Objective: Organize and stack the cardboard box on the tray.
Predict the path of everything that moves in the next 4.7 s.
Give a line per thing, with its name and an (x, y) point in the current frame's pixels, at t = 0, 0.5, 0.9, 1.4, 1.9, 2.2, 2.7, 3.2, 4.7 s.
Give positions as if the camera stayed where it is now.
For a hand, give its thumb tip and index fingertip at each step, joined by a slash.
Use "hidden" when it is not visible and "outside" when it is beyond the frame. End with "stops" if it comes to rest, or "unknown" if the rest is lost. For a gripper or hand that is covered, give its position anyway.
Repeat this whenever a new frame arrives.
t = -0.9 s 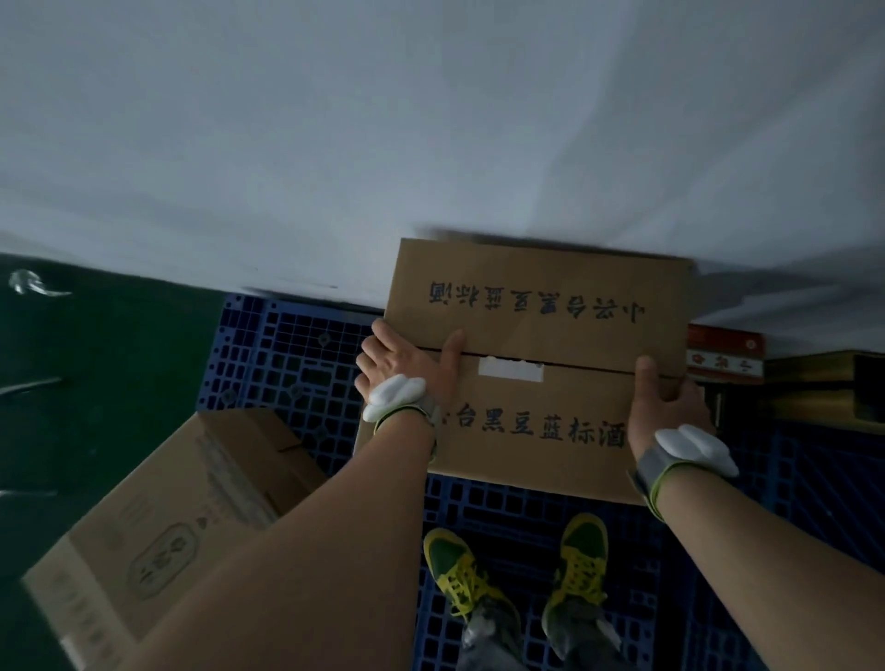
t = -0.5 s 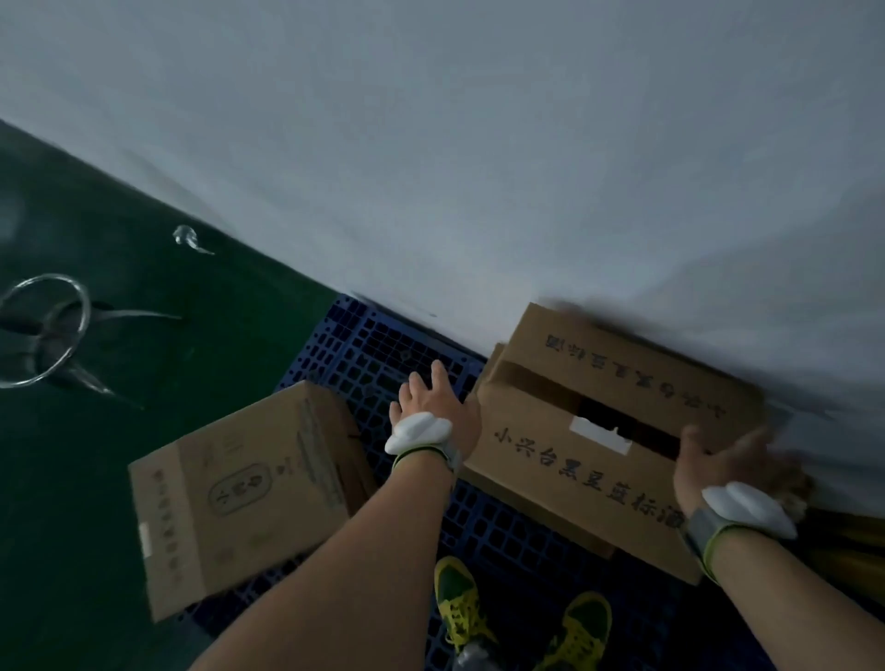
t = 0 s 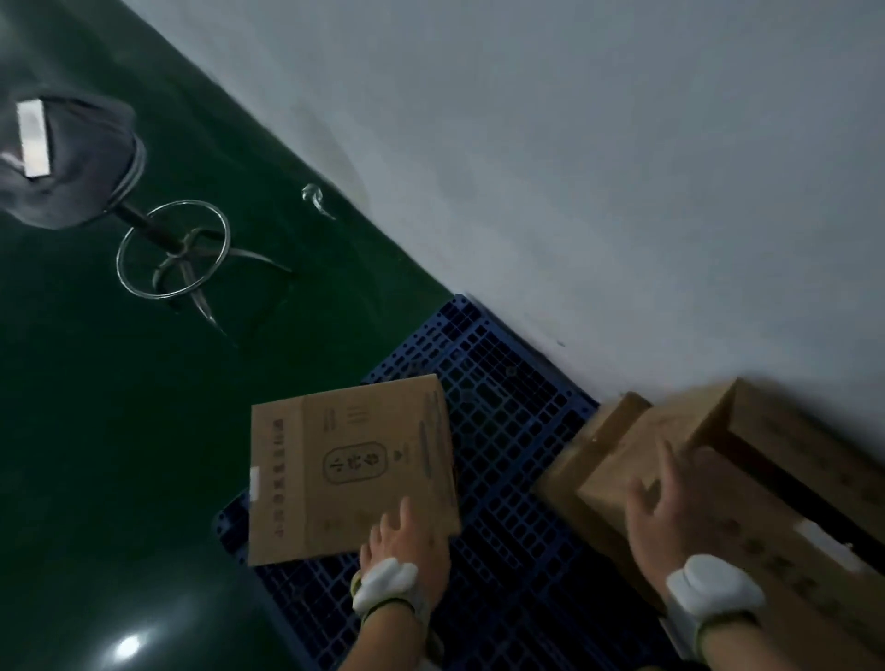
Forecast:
brown cardboard box with white tape on both flaps: (354, 468) (354, 468) (361, 470) (319, 431) (299, 422) (322, 441) (326, 441) (324, 440) (504, 397)
left hand: (437, 522)/(404, 493) (281, 540)/(256, 545) (274, 521)/(242, 567) (202, 512)/(235, 520) (242, 528)/(249, 541) (259, 522)/(264, 547) (269, 515)/(255, 529) (275, 509)/(254, 525) (478, 346)/(443, 336)
right hand: (628, 480)/(657, 440) (298, 456)/(313, 414) (283, 439)/(270, 395) (253, 337)/(283, 340) (361, 383)/(366, 402) (354, 410)/(385, 408) (352, 410)/(385, 403) (287, 349)/(316, 323) (578, 398)/(595, 425)

